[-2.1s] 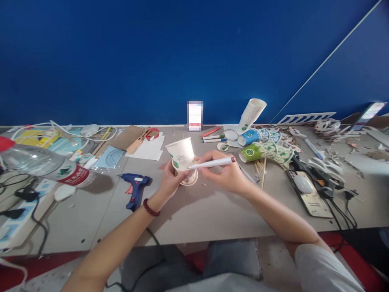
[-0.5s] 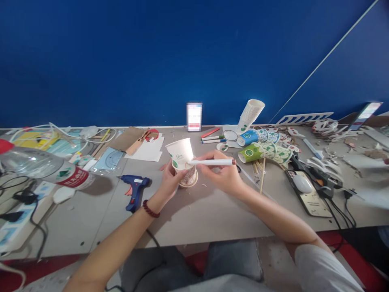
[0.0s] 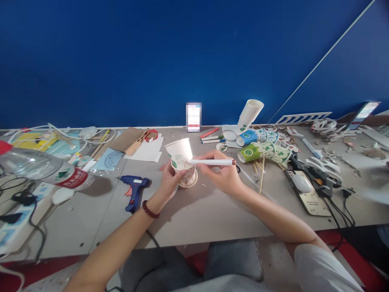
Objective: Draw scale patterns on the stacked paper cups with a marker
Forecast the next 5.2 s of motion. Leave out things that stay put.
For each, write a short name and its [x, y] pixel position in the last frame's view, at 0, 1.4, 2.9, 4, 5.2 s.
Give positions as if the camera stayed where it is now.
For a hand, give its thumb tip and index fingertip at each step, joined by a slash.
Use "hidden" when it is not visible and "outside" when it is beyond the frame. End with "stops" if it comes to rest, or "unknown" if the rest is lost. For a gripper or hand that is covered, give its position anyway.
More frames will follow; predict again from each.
left hand: [186, 170]/[182, 159] [186, 170]/[182, 159] [177, 161]/[188, 159] stops
right hand: [199, 165]/[199, 162] [202, 163]/[204, 163] [205, 160]/[207, 160] [200, 165]/[200, 163] [201, 162]/[202, 160]

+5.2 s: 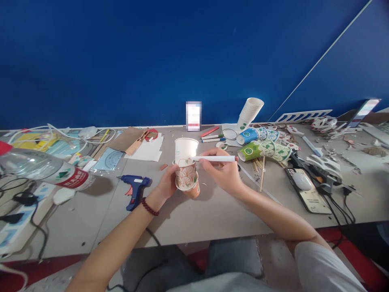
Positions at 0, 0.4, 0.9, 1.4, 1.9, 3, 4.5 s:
right hand: [201, 161]/[202, 159] [202, 161]/[203, 159] [202, 160]/[204, 159] [203, 160]/[205, 159] [204, 160]/[206, 160] [208, 163]/[209, 163] [201, 160]/[202, 159]

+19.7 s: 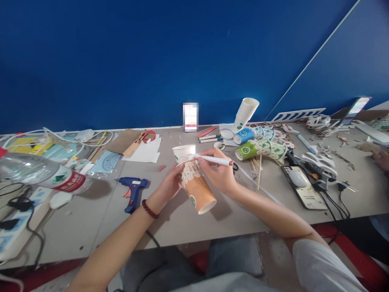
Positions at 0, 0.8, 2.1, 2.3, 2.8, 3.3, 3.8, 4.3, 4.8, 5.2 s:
white marker with red end: [213, 160] [215, 159] [213, 159] [213, 159] [212, 160] [211, 160] [208, 162] stops
left hand: [185, 164]/[190, 159] [183, 164]/[186, 162] [183, 164]/[183, 162] [183, 164]/[186, 161] [178, 161]/[189, 162] [179, 162]/[183, 164] [180, 160]/[188, 165] [182, 162]/[185, 170] stops
right hand: [200, 159]/[201, 158] [202, 159]/[202, 158] [203, 160]/[203, 161] [203, 160]/[204, 161] [203, 162]/[203, 164] [200, 161]/[200, 162] [197, 163]/[197, 163] stops

